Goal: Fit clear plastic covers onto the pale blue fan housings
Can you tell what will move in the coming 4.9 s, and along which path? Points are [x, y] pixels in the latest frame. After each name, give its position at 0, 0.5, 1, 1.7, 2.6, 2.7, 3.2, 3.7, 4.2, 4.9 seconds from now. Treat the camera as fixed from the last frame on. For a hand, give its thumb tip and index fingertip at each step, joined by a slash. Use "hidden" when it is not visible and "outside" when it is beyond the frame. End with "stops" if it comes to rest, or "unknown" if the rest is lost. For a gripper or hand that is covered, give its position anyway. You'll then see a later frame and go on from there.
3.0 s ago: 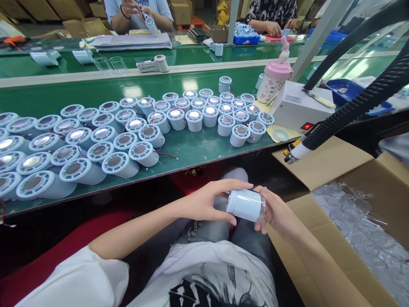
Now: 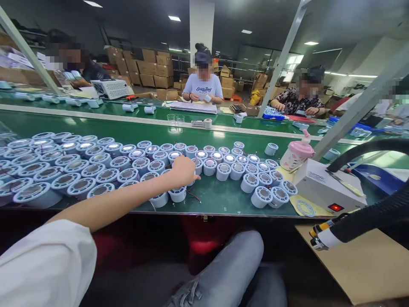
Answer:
pale blue fan housing: [187, 177] [210, 182] [245, 237] [246, 276] [259, 268] [260, 269] [262, 274] [264, 275] [266, 279] [264, 272]
clear plastic cover: hidden outside [286, 280] [273, 266] [269, 278] [270, 279] [268, 280] [271, 282] [272, 286] [269, 277]
left hand: [201, 178]/[190, 174] [214, 192]/[209, 179] [247, 210]/[246, 227] [266, 280]/[256, 280] [259, 277]/[267, 252] [257, 285]/[268, 252] outside/[274, 255] outside/[275, 257] outside/[278, 259] [261, 296]/[270, 255]

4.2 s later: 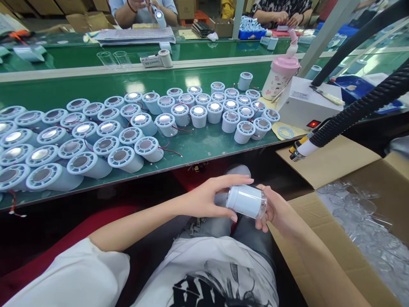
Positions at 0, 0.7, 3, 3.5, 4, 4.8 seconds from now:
pale blue fan housing: hidden hidden hidden [228, 194] [241, 194] [248, 198]
clear plastic cover: hidden hidden hidden [249, 182] [257, 197] [256, 200]
left hand: [238, 226]/[255, 183] [242, 214]/[249, 181] unknown
right hand: [261, 186]/[251, 198] [258, 203]/[254, 192] unknown

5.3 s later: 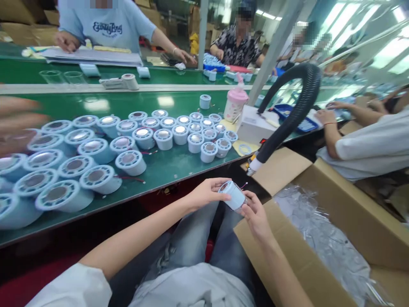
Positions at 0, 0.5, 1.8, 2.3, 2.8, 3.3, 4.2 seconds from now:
pale blue fan housing: [233, 195] [240, 180] [226, 228] [243, 186] [234, 188] [226, 223] [224, 231]
clear plastic cover: [236, 198] [241, 183] [233, 230] [245, 189] [237, 190] [233, 226] [231, 233]
left hand: [233, 200]/[234, 181] [245, 180]/[245, 173] [217, 259]/[235, 209] [247, 190]/[250, 179] [231, 198]/[238, 178] [219, 249]/[237, 206] [218, 258]/[232, 215]
right hand: [243, 204]/[243, 194] [249, 186]/[246, 182] [244, 221]/[236, 216] [254, 185]/[245, 188] [248, 188]/[240, 187] [240, 236]/[238, 214] [240, 215]/[227, 237]

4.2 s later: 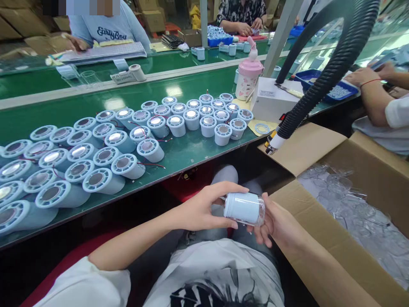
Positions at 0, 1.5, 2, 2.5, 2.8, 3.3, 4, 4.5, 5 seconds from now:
pale blue fan housing: [242, 208] [184, 74] hidden hidden hidden hidden hidden hidden hidden
clear plastic cover: [249, 210] [185, 76] hidden hidden hidden hidden hidden hidden hidden
pale blue fan housing: [150, 151] hidden [139, 154] [186, 173] [216, 205] [221, 205] [231, 198] [234, 202] [235, 202]
clear plastic cover: hidden hidden hidden hidden [234, 188] [239, 198] [241, 200] [241, 203] [242, 204]
left hand: [238, 231]/[250, 193] [196, 67]/[188, 70] [168, 130]/[145, 139] [185, 164]/[188, 165] [223, 174]/[227, 198] [230, 205]/[232, 200] [233, 212]/[237, 184] [231, 226]/[242, 183] [230, 227]/[242, 184]
right hand: [259, 193]/[245, 214] [310, 186]/[311, 186] unknown

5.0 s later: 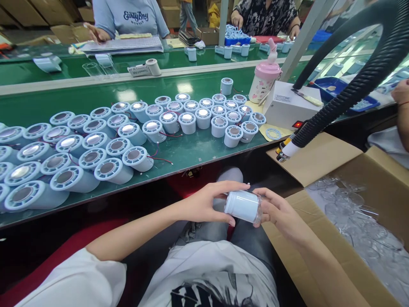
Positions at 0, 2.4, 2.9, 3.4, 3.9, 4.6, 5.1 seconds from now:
pale blue fan housing: hidden [237, 189] [225, 184] [218, 195] [213, 206] [233, 194] [237, 200]
clear plastic cover: hidden hidden [365, 244] [368, 222] [235, 199] [243, 197] [244, 201]
left hand: [235, 230]/[251, 188] [243, 181]/[245, 183] [231, 175]/[234, 176] [218, 173]/[226, 188] [225, 210]/[226, 200] [235, 208]/[241, 180] [233, 223]/[246, 183]
right hand: [257, 199]/[251, 196] outside [361, 228]/[354, 230] [381, 215]/[351, 223] [231, 210]/[230, 207] [245, 210]/[240, 194] [249, 215]/[247, 192]

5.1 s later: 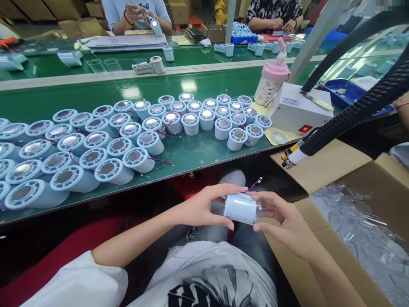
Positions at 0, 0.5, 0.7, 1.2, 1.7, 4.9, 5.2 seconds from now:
pale blue fan housing: hidden hidden hidden hidden hidden [165, 188] [207, 211]
left hand: [236, 233]/[250, 191] [235, 234]/[250, 192] [234, 234]/[249, 192] [231, 236]/[249, 195] [238, 221]/[244, 188] [166, 167]/[171, 173] [221, 195]/[222, 204]
right hand: [252, 224]/[251, 200] [255, 215]/[251, 198] [255, 205]/[250, 199] [258, 193]/[244, 208] [250, 225]/[252, 198] unknown

